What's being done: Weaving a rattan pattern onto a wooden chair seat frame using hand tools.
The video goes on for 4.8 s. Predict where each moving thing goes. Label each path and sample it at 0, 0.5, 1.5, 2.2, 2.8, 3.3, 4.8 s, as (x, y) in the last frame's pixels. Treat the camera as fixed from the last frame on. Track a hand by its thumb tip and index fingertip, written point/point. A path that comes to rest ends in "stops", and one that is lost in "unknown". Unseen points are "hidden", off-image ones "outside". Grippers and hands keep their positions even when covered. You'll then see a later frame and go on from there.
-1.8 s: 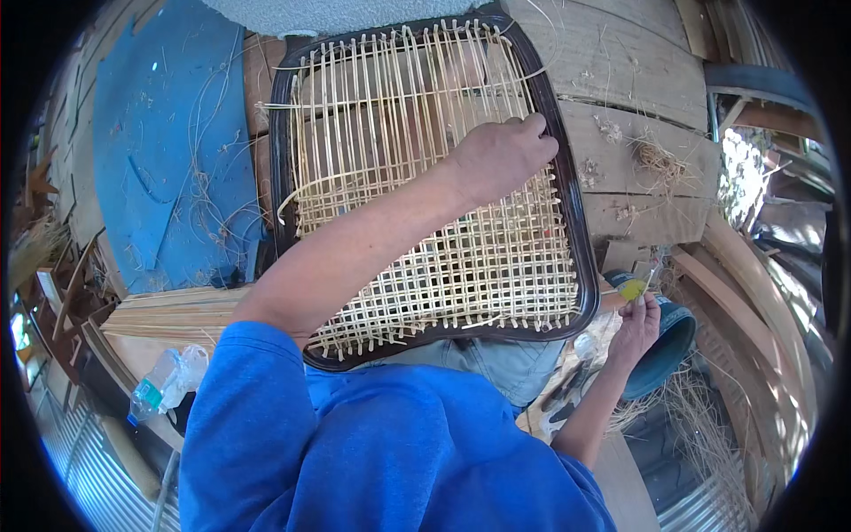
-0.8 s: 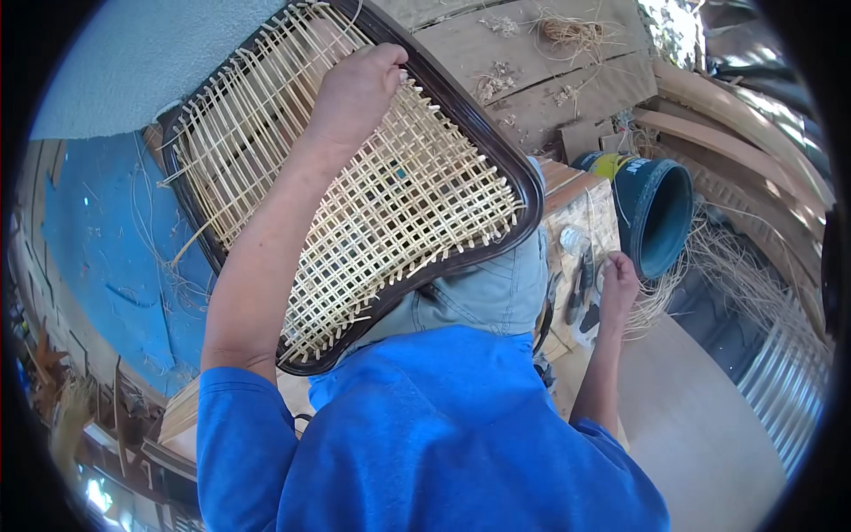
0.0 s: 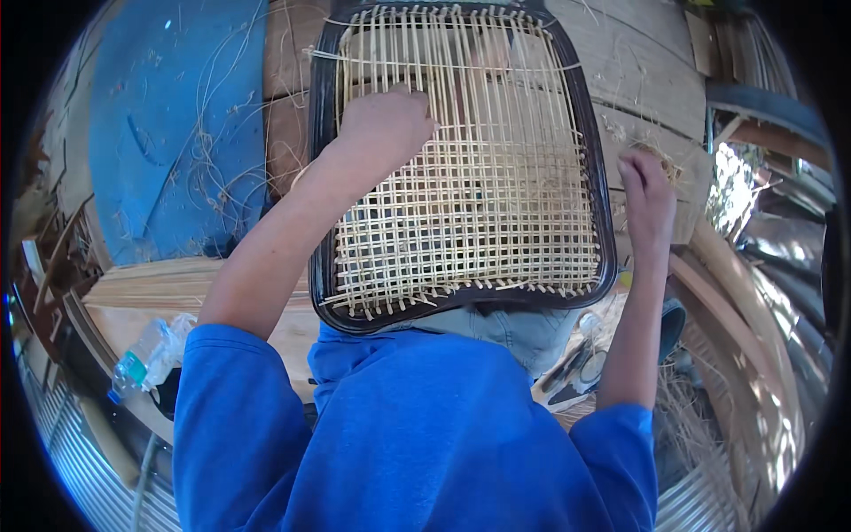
loose rattan strand: (303, 170) (307, 160) (436, 120) (413, 123) (397, 121) (397, 120) (438, 132)
left hand: (424, 120)/(407, 112) (426, 129)/(411, 132) (406, 96)/(390, 104) (549, 130)/(569, 125) (555, 138)/(561, 135) (549, 143)/(563, 127) (419, 126)/(398, 127)
right hand: (625, 164)/(627, 156) (593, 135)/(591, 129) (586, 126)/(596, 119) (590, 131)/(595, 121) (595, 132)/(597, 123) (594, 108)/(593, 101) (586, 111)/(586, 105)

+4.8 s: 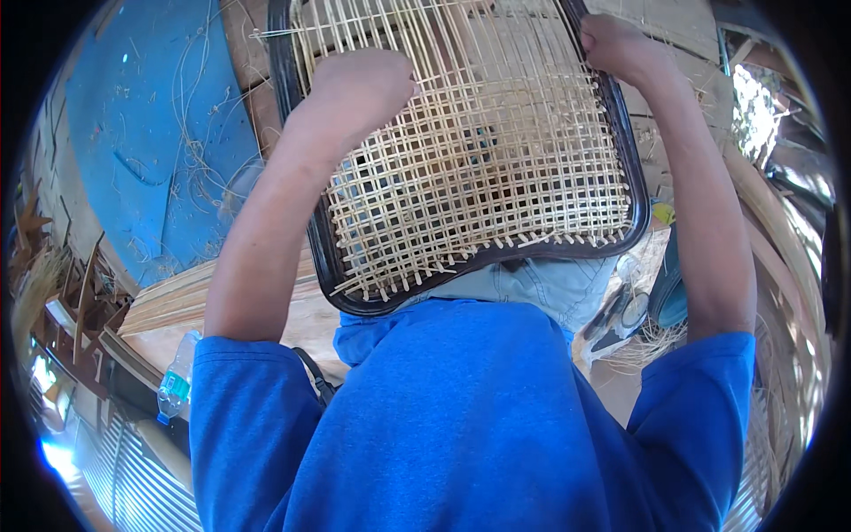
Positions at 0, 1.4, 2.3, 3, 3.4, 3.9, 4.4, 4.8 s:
dark wooden seat frame with rattan weave: (459, 126) (453, 98) (455, 92) (450, 93) (450, 95) (454, 94) (454, 96) (441, 100)
loose rattan strand: (432, 80) (370, 90) (372, 91) (366, 87) stops
left hand: (406, 78)/(383, 84) (544, 110)/(516, 79) (600, 125)/(556, 81) (596, 133)/(561, 88) (605, 128)/(573, 86) (608, 119)/(579, 78) (606, 128)/(575, 91) (600, 114)/(580, 84)
right hand: (593, 35)/(592, 29) (618, 109)/(618, 88) (614, 112)/(614, 86) (615, 99)/(615, 77) (595, 65)/(602, 51) (593, 66)/(598, 47) (593, 67)/(598, 49) (590, 63)/(588, 44)

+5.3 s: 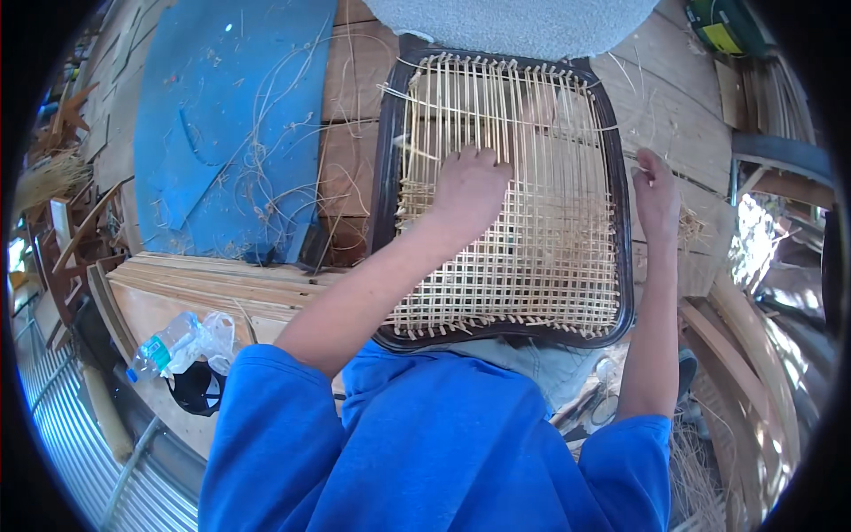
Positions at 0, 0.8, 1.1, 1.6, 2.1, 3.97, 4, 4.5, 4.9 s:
loose rattan strand: (425, 154) (388, 190) (398, 167) (454, 165) stops
blue-gray sponge: (312, 245) (312, 245) (313, 242) (314, 239) (290, 201) (558, 131) (558, 128) (544, 104) (525, 116)
left hand: (488, 182)/(494, 174) (483, 179)/(486, 178) (338, 166)/(343, 150) (312, 243)/(291, 235) (287, 216)/(276, 211) (539, 137)/(541, 92) (542, 149)/(549, 106) (534, 128)/(533, 87) (510, 144)/(513, 95)
right hand: (638, 166)/(648, 152) (530, 191)/(526, 183) (605, 187)/(606, 172) (687, 292)/(686, 285) (642, 306)/(642, 296) (633, 298)/(630, 287) stops

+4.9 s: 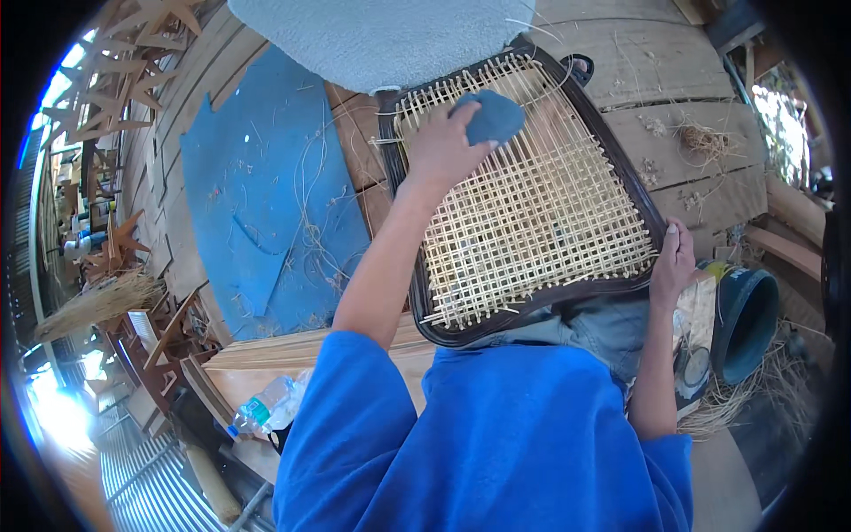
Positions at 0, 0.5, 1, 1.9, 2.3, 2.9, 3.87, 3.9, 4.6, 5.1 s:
loose rattan strand: (447, 182) (447, 182) (447, 182) (447, 182) (447, 182) (447, 182) (447, 182) (441, 181) (494, 95) (496, 158)
blue-gray sponge: (489, 118) (329, 174) hidden hidden hidden hidden hidden hidden hidden hidden
left hand: (489, 146)/(472, 107) (344, 180)/(315, 173) (414, 270)/(392, 264) (409, 199)/(394, 181) (411, 201)/(394, 183) (411, 198)/(397, 180) (411, 199)/(396, 181) (413, 199)/(398, 181) (525, 194)/(518, 170) (485, 179)/(479, 180)
right hand: (673, 226)/(667, 216) (659, 219)/(661, 215) (663, 198)/(661, 183) unknown

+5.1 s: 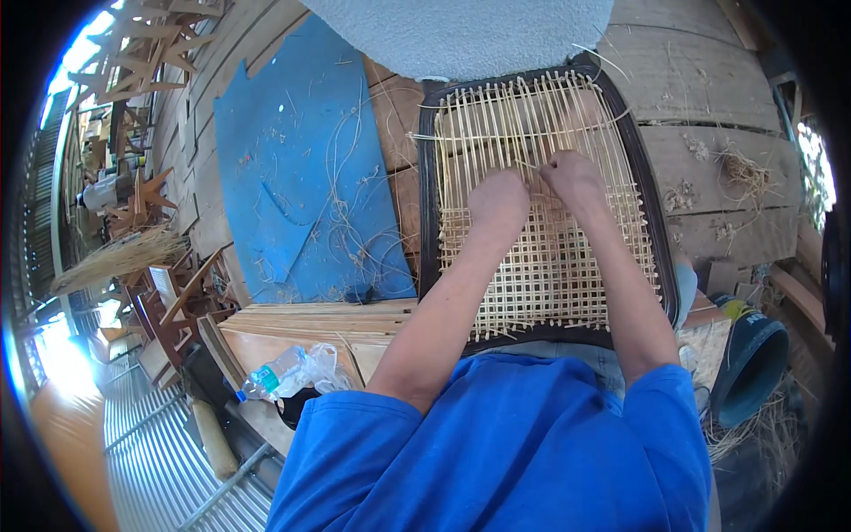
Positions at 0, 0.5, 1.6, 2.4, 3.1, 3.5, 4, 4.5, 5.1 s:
loose rattan strand: (535, 166) (533, 174) (518, 174) (516, 172) (511, 167) (509, 167) (504, 168) (500, 168) (484, 170)
left hand: (520, 185)/(514, 184) (514, 182)/(510, 190) (496, 184)/(493, 188) (491, 182)/(486, 186) (480, 178)/(473, 188) (472, 174)/(472, 181) (466, 179)/(453, 179) (463, 170)/(465, 164) (438, 168)/(434, 171)
right hand: (545, 168)/(554, 171) (546, 175)/(550, 175) (536, 175)/(538, 173) (542, 168)/(547, 177) (540, 163)/(541, 170) (532, 156)/(537, 162) (538, 160)/(545, 170) (522, 161)/(535, 163) (540, 180)/(546, 176)

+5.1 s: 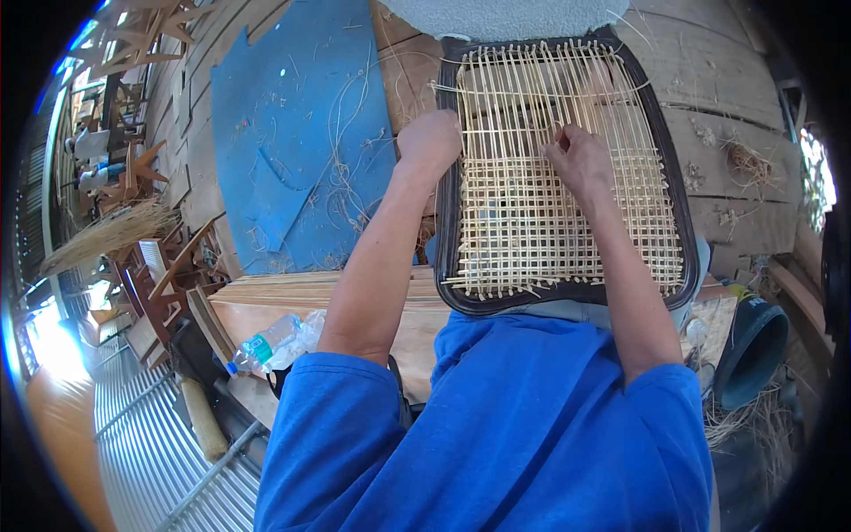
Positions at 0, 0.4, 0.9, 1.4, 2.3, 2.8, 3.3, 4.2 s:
loose rattan strand: (503, 129) (474, 137) (473, 141) (496, 145) (495, 151) (488, 156) (486, 161) (500, 158)
left hand: (453, 126)/(447, 129) (411, 136)/(408, 136) (403, 132)/(395, 117) (454, 133)/(444, 124) (451, 154)/(450, 148) (449, 158)/(448, 154) (453, 161)/(452, 158) (457, 157)/(456, 156)
right hand: (557, 144)/(562, 141) (562, 147)/(562, 143) (660, 125)/(673, 115) (657, 151)/(656, 134) (664, 151)/(667, 126) (539, 165)/(537, 149) (539, 166)/(538, 158) (569, 160)/(575, 160)

